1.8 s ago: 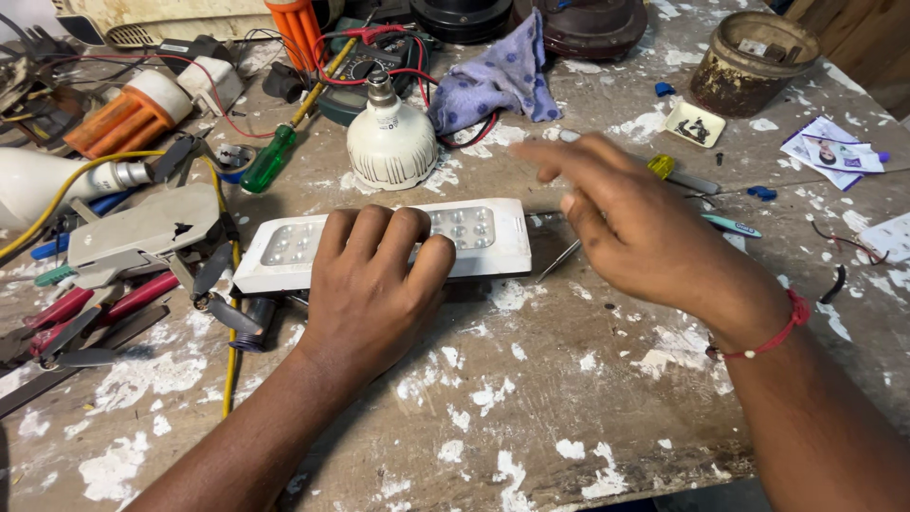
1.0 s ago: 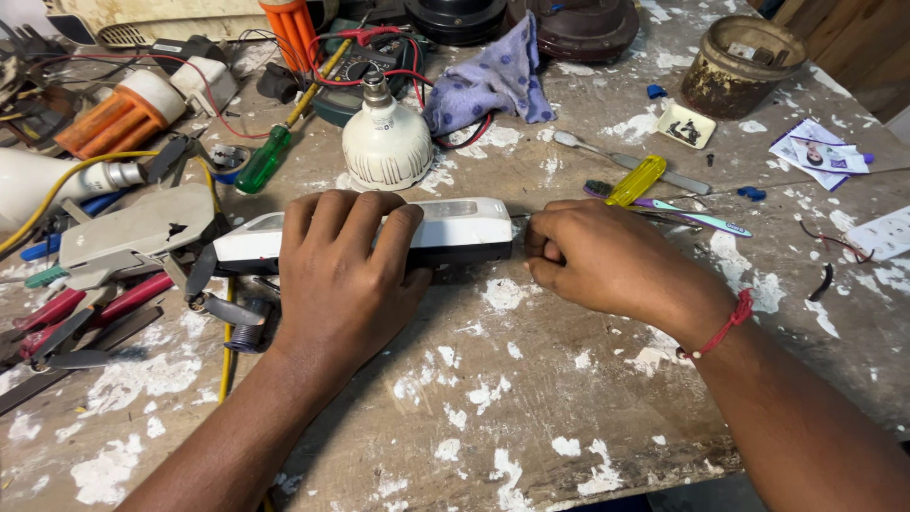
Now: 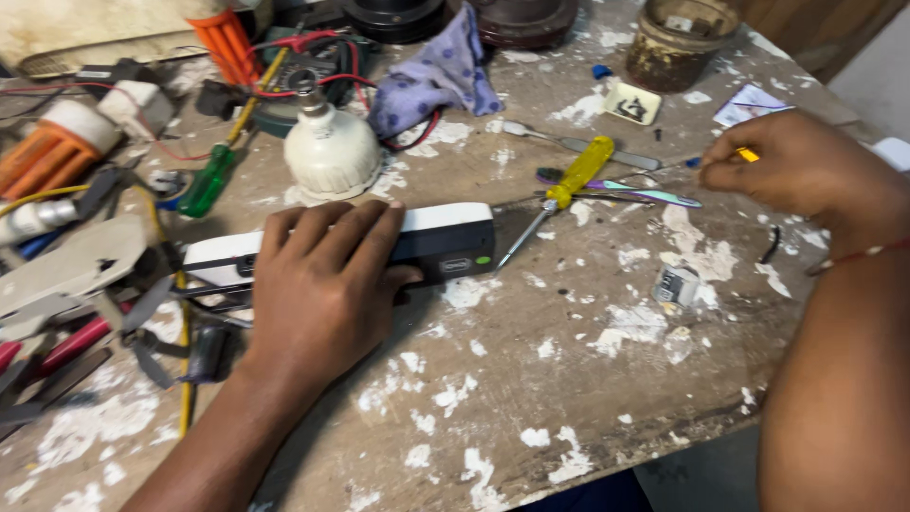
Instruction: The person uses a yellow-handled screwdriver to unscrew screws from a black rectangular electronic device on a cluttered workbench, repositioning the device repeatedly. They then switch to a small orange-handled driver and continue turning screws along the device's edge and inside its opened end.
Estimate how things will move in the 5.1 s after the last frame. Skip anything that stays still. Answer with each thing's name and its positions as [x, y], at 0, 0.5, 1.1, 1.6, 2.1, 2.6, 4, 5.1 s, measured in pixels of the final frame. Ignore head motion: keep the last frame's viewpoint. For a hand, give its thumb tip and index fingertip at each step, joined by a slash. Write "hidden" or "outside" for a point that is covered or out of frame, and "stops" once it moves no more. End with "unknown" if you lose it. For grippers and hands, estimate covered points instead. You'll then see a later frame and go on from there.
black and white rectangular LED lamp: [341, 256] [350, 251] [365, 252] [359, 265] [357, 257] [389, 207] [479, 239] [424, 214]
small orange-handled screwdriver: [742, 155] [690, 210] [682, 204] [637, 188] [587, 170] [530, 150] [584, 207] [501, 187]
left hand: [412, 275]/[396, 211] [418, 264]/[403, 207] [433, 262]/[419, 207] [432, 274]/[402, 219] [412, 271]/[378, 217] [372, 256]/[314, 171] [375, 310]/[407, 264] [388, 272]/[382, 239]
right hand: [704, 182]/[707, 173] [656, 242]/[660, 230] [639, 216]/[638, 195] [616, 232]/[591, 193] [456, 282]/[443, 198] [477, 181]/[456, 137] [554, 88]/[539, 109] [485, 220]/[453, 180]

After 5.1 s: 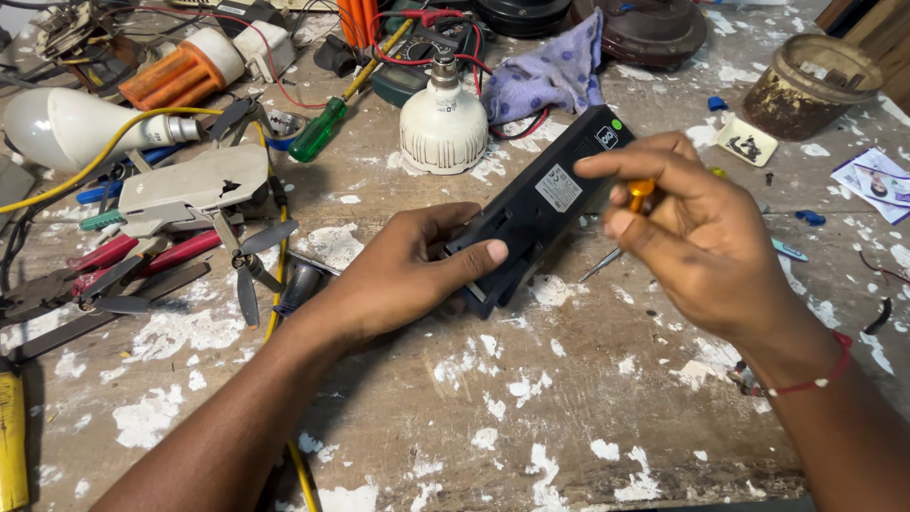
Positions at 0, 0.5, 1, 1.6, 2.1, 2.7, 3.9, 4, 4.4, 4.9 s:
small orange-handled screwdriver: [638, 195] [611, 211] [571, 237] [558, 245] [554, 245] [549, 247] [551, 243] [550, 244] [544, 250] [546, 254]
left hand: [501, 254]/[483, 223] [483, 310]/[490, 217] [490, 304]/[486, 201] [486, 304]/[484, 202] [486, 303]/[484, 203] [483, 302]/[481, 204] stops
right hand: [611, 225]/[588, 178] [593, 231]/[597, 179] [582, 237]/[607, 178] [572, 258]/[605, 212] [562, 265]/[595, 219] [560, 265]/[591, 222] [558, 256]/[589, 216] [562, 254]/[588, 216] [556, 264]/[580, 235] [557, 260]/[584, 239]

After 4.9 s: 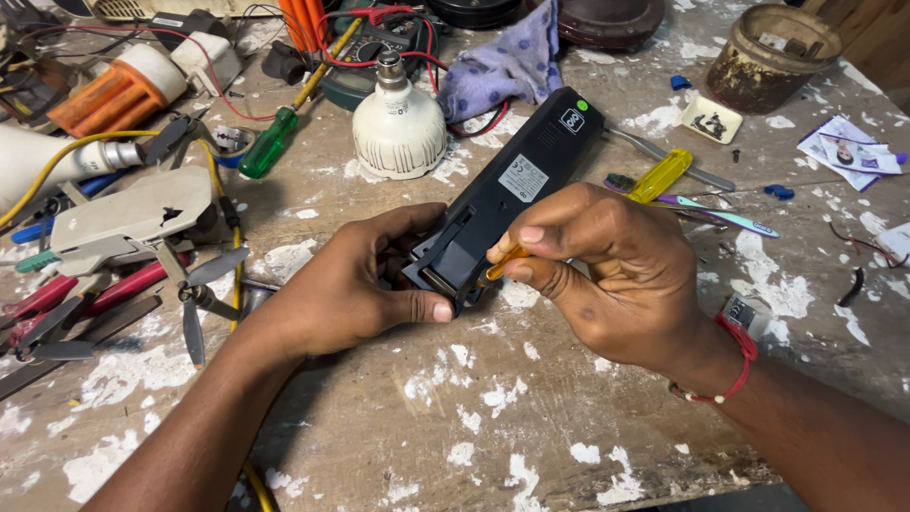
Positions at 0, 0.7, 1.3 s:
right hand: [517, 268]/[540, 245] [503, 276]/[520, 248] [502, 279]/[490, 256]

